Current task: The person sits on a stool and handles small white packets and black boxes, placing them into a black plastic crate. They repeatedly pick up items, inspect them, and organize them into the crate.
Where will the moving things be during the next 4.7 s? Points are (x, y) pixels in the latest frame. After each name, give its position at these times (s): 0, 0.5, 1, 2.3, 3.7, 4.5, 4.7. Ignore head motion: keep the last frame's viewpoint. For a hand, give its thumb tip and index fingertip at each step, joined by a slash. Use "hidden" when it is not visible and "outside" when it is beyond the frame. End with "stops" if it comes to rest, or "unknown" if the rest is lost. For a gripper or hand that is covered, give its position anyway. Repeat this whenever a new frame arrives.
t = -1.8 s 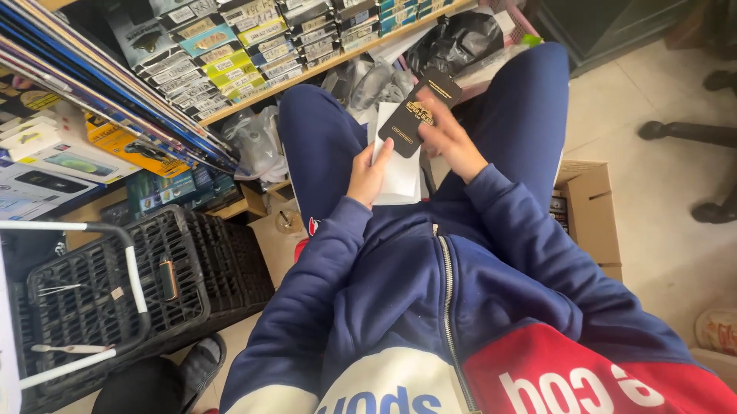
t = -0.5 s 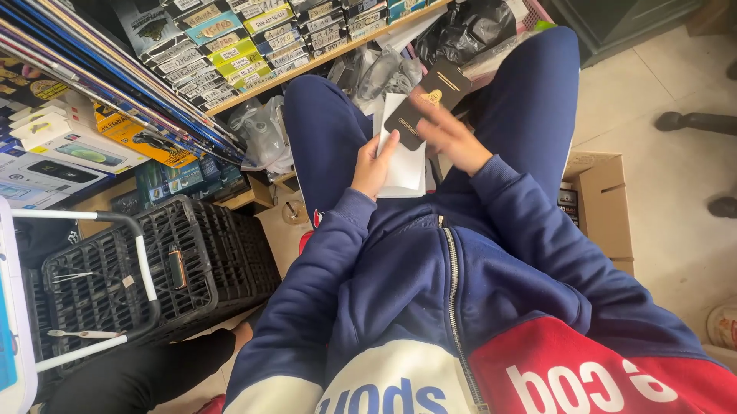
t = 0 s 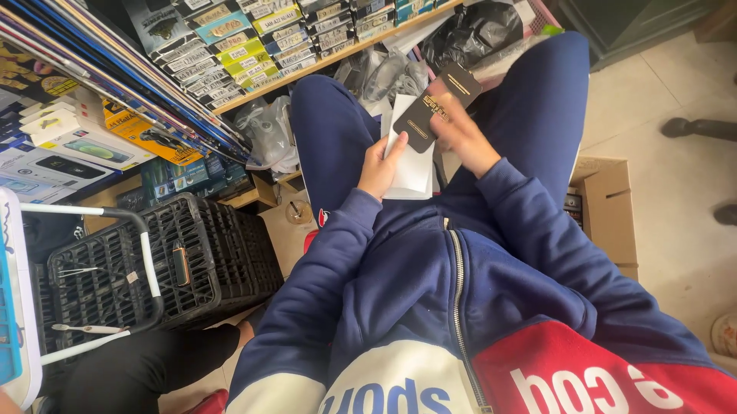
right hand: (434, 118)/(433, 89) (447, 108)/(457, 78) (455, 99)/(462, 69) (443, 110)/(449, 79) (421, 134)/(409, 119) (460, 101)/(468, 70) (425, 131)/(421, 104)

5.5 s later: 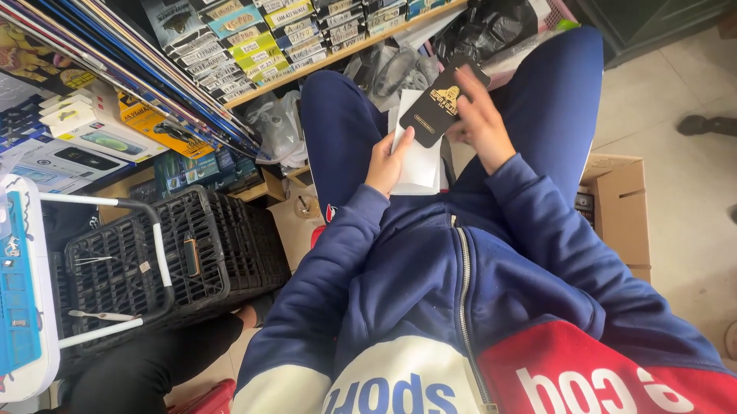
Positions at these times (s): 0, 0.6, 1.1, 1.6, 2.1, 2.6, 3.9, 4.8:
black screen protector with gold logo: (443, 100) (426, 90) (440, 99) (453, 99) (453, 105) (466, 83) hidden hidden
single white paper sleeve: (419, 158) (411, 150) (416, 157) (424, 158) (424, 165) (427, 167) (419, 163) (580, 225)
stack of white sleeved packets: hidden hidden hidden (402, 122) (393, 122) (404, 121) (404, 110) (430, 141)
left hand: (418, 122)/(420, 139) (406, 117)/(411, 131) (416, 121)/(420, 137) (428, 127)/(429, 139) (416, 126)/(422, 130) (423, 136)/(432, 136) (419, 129)/(417, 128) (427, 120)/(436, 125)
right hand: (457, 102)/(459, 76) (431, 129)/(415, 129) (428, 132)/(416, 115) (452, 104)/(453, 106) (456, 102)/(452, 107) (475, 89)/(481, 108) (438, 127)/(437, 118) (610, 231)/(615, 230)

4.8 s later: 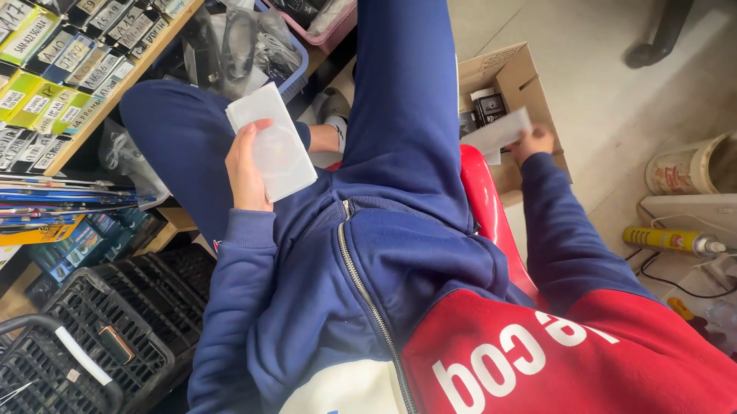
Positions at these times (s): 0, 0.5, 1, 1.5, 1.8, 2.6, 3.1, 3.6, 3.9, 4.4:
single white paper sleeve: (495, 133) (485, 145) hidden hidden hidden hidden hidden hidden hidden hidden
stack of white sleeved packets: (274, 143) (273, 141) (273, 147) (278, 151) (289, 143) (286, 154) (279, 155) (278, 152) stops
black HD Glass screen protector with red graphic: hidden hidden hidden hidden hidden hidden (283, 78) (285, 58) (276, 52) (284, 51)
left hand: (255, 122)/(272, 120) (256, 123)/(272, 117) (256, 135)/(252, 110) (264, 133)/(243, 104) (273, 131)/(273, 120) (286, 142)/(287, 139) (279, 140)/(283, 141) (273, 136)/(279, 136) (271, 136)/(276, 132) (263, 128)/(269, 122)
right hand: (522, 129)/(528, 126) (499, 134)/(507, 131) (328, 11)/(320, 12) (280, 87)/(273, 64) (291, 61)/(286, 74) (280, 89)/(289, 98) (286, 67)/(292, 79) (290, 61)/(292, 69) (277, 66)/(283, 77) (292, 47)/(297, 63)

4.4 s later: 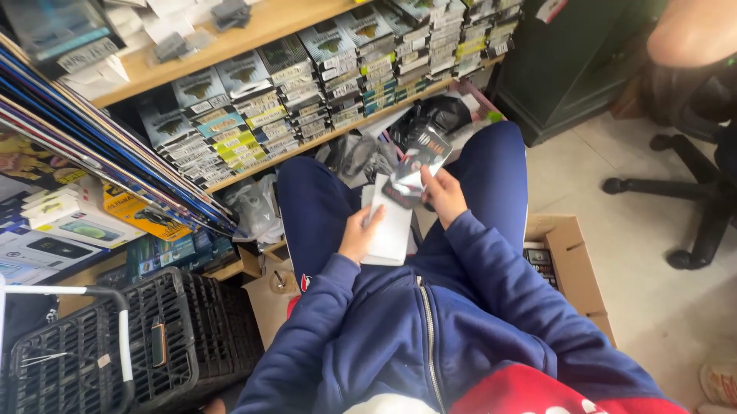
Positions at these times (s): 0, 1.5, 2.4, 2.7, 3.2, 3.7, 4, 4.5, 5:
black HD Glass screen protector with red graphic: (416, 168) (389, 177) (402, 187) (401, 181) (398, 184) (396, 183) (384, 173) (400, 182) (380, 171)
left hand: (386, 207)/(388, 206) (377, 203)/(380, 200) (386, 209)/(389, 208) (382, 208)/(386, 207) (382, 206)/(386, 203) (381, 203)/(384, 201) (372, 198)/(375, 195) (382, 205)/(384, 204) (368, 200)/(372, 200)
right hand: (423, 168)/(420, 177) (385, 204)/(376, 188) (405, 179)/(407, 154) (386, 213)/(375, 198) (398, 190)/(396, 168) (411, 177)/(414, 154) (384, 213)/(372, 209) (416, 173)/(424, 147) (387, 212)/(376, 211)

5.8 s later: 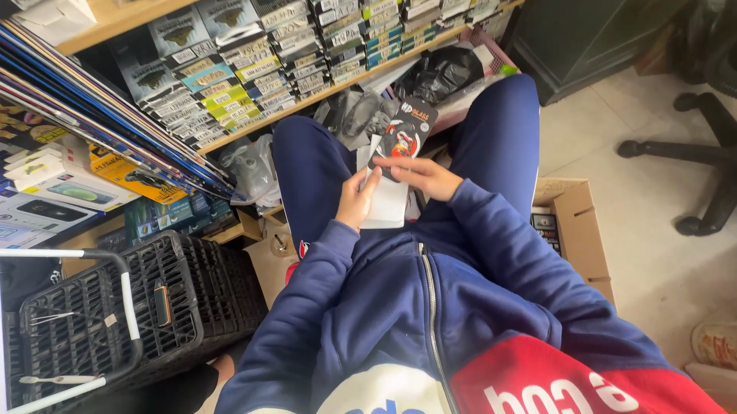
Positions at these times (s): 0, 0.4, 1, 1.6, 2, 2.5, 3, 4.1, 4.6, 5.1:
black HD Glass screen protector with red graphic: (404, 137) (407, 145) (408, 149) (408, 143) (399, 137) (387, 130) (396, 136) (394, 135) (404, 141) (411, 146)
right hand: (392, 168)/(379, 153) (412, 141)/(418, 111) (417, 139)/(424, 109) (420, 135)/(430, 105) (402, 154)/(392, 141) (390, 171)/(376, 163) (411, 142)/(409, 116) (388, 176)/(373, 161) (402, 154)/(397, 126) (422, 130)/(430, 100)

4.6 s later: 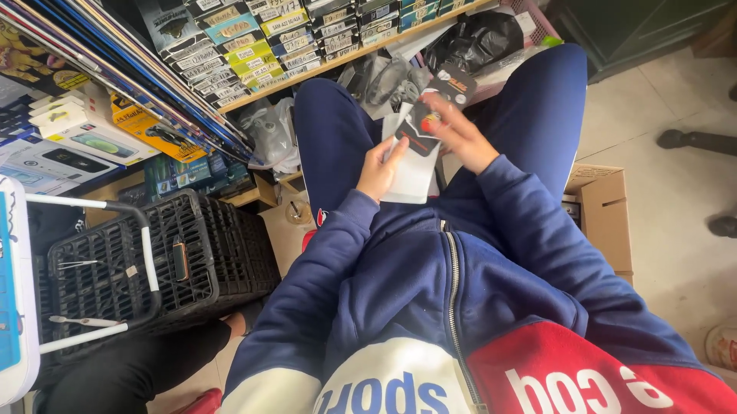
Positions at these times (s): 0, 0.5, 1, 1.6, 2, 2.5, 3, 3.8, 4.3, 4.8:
right hand: (431, 125)/(429, 94) (457, 99)/(469, 67) (433, 124)/(426, 105) (441, 113)/(439, 88) (418, 142)/(407, 129) (435, 122)/(427, 100) (448, 106)/(442, 90) (455, 103)/(469, 68) (449, 104)/(452, 77) (430, 126)/(422, 109)

